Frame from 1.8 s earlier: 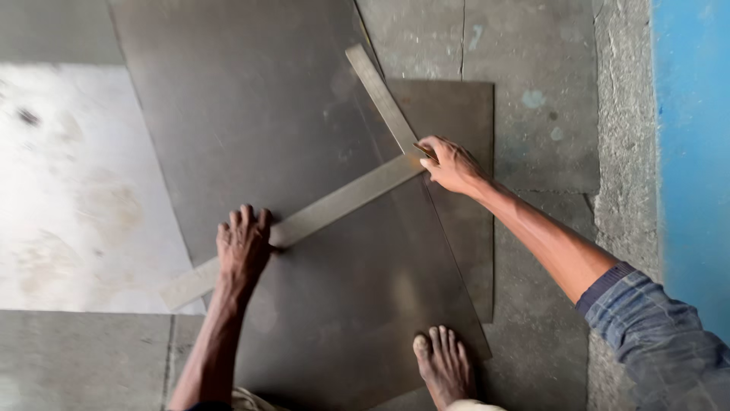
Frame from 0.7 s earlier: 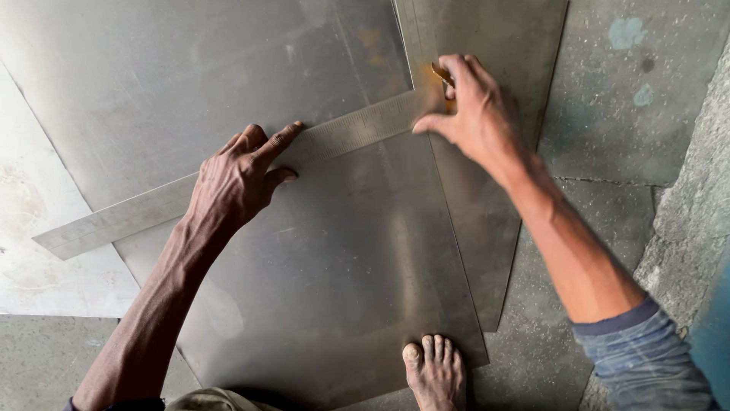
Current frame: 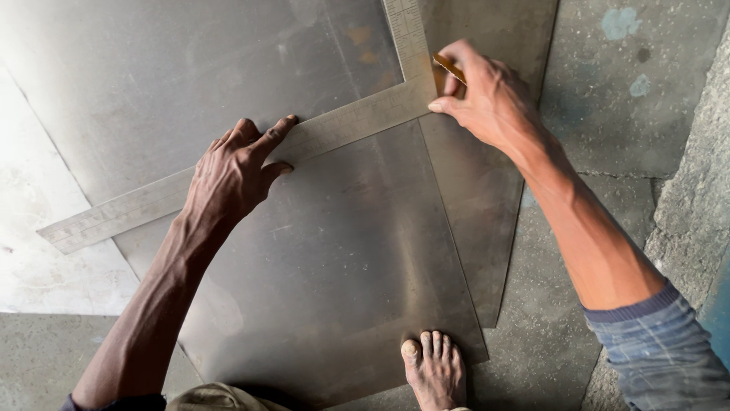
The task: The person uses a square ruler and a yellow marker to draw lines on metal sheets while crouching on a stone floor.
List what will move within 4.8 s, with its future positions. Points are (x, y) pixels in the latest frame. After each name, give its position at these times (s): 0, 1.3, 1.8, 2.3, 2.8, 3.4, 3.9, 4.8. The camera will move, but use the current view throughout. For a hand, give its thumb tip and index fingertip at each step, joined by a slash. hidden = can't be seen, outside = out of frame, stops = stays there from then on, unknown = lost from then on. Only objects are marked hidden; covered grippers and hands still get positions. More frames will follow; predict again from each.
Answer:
steel L-shaped square ruler: (319, 135) (305, 126) (310, 125) (310, 124) (307, 126) (308, 125) (314, 119) (312, 118)
flat yellow marker: (451, 69) (425, 113) (435, 108) (428, 115) (414, 118) (411, 119) (425, 115) (411, 111)
left hand: (288, 171)/(293, 121) (284, 158)/(289, 106) (289, 157)/(289, 105) stops
right hand: (436, 104)/(446, 69) (413, 126)/(421, 111) (417, 122)/(418, 99) (417, 122)/(425, 112) (404, 130)/(401, 112) (401, 132)/(400, 115) (415, 127)/(412, 112) (403, 121)/(410, 110)

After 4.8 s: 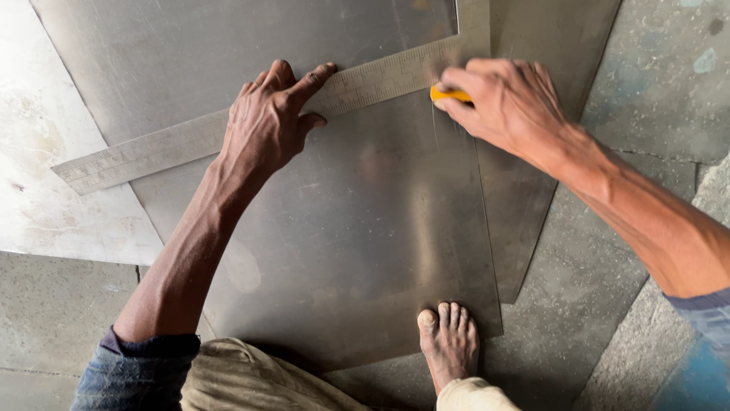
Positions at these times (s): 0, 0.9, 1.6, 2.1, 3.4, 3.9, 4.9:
steel L-shaped square ruler: (349, 90) (344, 91) (343, 92) (322, 95) (295, 103) (297, 102) (342, 74)
flat yellow marker: (452, 95) (451, 98) (514, 15) hidden (423, 3) (432, 4) outside
left hand: (321, 123)/(332, 69) (317, 123)/(328, 68) (316, 126)/(326, 70) (286, 125)/(290, 76) (268, 139)/(274, 82) (123, 170)/(83, 142) (130, 167)/(109, 129)
right hand: (443, 104)/(450, 94) (437, 108)/(441, 97) (485, 44)/outside (457, 45)/(463, 21) (430, 52)/(440, 25) (437, 62)/(446, 33) (442, 296)/(457, 290)

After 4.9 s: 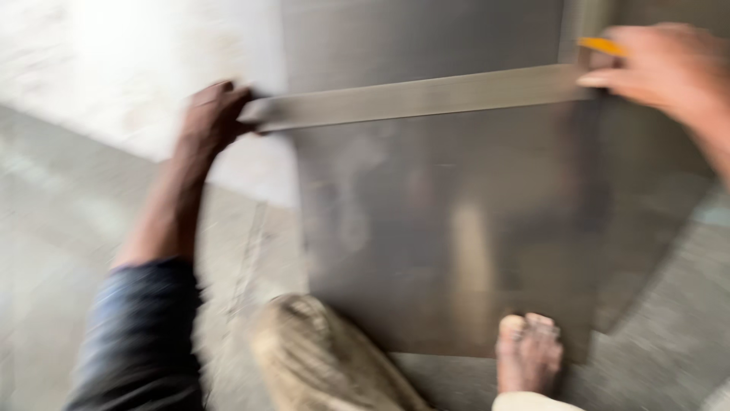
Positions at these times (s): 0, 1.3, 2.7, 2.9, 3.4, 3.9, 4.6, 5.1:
steel L-shaped square ruler: (473, 91) (355, 101) (369, 118) (368, 111) (360, 115) (368, 94) (383, 95) (608, 293)
flat yellow marker: (603, 47) (327, 131) (322, 208) (326, 127) (323, 125) (323, 116) (441, 288) outside
left hand: (263, 133)/(257, 98) (274, 123)/(265, 93) (282, 102)/(277, 81) (276, 101)/(273, 80) (281, 100)/(276, 83) (280, 102)/(271, 78) (273, 114)/(269, 88) (347, 198)/(325, 165)
right hand: (514, 324)/(525, 324) (317, 142)/(321, 127) (316, 207)/(319, 194) (314, 138)/(316, 122) (313, 131)/(316, 118) (314, 130)/(316, 112) (438, 298)/(433, 270) (498, 275)/(500, 257)

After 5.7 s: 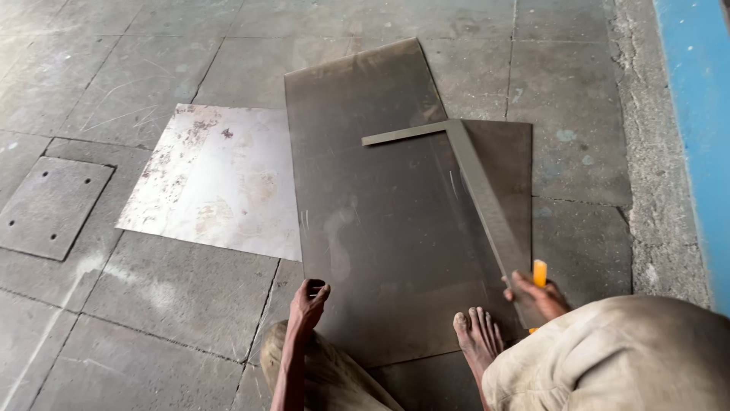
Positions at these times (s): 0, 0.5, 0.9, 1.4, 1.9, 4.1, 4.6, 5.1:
steel L-shaped square ruler: (477, 183) (521, 162) (521, 162) (521, 162) (521, 162) (575, 1) outside outside
flat yellow marker: (538, 295) (584, 262) (538, 235) (500, 277) (462, 318) (555, 150) hidden hidden
large grey rectangular metal sheet: (382, 200) (382, 200) (382, 200) (386, 184) (372, 177) (374, 130) stops
left hand: (327, 287)/(322, 285) (330, 304)/(314, 301) (345, 294)/(328, 293) (322, 280)/(314, 292) (316, 268)/(327, 284) unknown
right hand: (518, 278)/(507, 284) (576, 228)/(556, 233) (533, 212)/(517, 223) (492, 236)/(490, 234) (455, 329)/(437, 319) (560, 158)/(571, 136) (576, 86)/(580, 65) (612, 82)/(614, 69)

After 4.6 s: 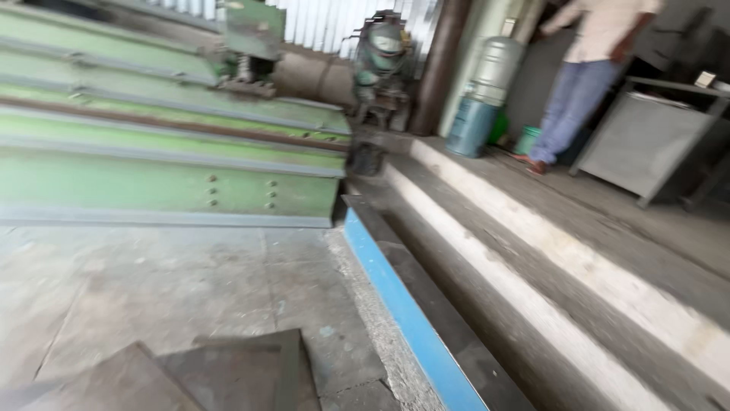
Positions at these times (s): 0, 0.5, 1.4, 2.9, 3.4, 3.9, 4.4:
steel L-shaped square ruler: (290, 382) outside outside outside outside outside outside
right hand: (347, 408)/(345, 382) (373, 406)/(371, 388) outside outside outside outside outside

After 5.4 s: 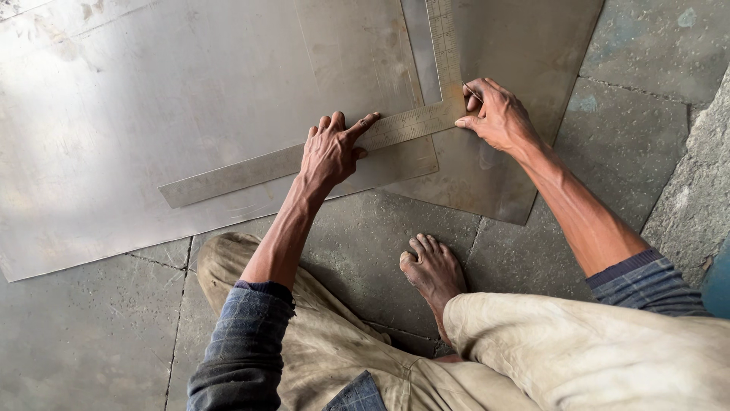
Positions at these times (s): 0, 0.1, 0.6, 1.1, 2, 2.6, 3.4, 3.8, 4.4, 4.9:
steel L-shaped square ruler: (371, 136) (371, 136) (378, 132) (376, 130) (373, 127) (373, 121) (372, 121) (367, 133) (388, 68) (393, 76)
flat yellow marker: (473, 94) (474, 93) (473, 97) (470, 102) (573, 78) (607, 57) (675, 14) outside (489, 76) (482, 76)
left hand: (364, 154)/(376, 112) (363, 153)/(377, 112) (357, 130)/(362, 118) (360, 119)/(366, 116) (357, 119)/(359, 119) (357, 121)/(361, 115) (348, 121)/(348, 111) (354, 119)/(355, 118) (371, 56)/(370, 70) (371, 65)/(376, 69)
right hand: (458, 125)/(467, 97) (458, 126)/(467, 97) (459, 123)/(472, 99) (460, 120)/(473, 97) (563, 89)/(571, 72) (553, 80)/(548, 61) (662, 22)/outside outside (474, 86)/(476, 68) (468, 88)/(472, 69)

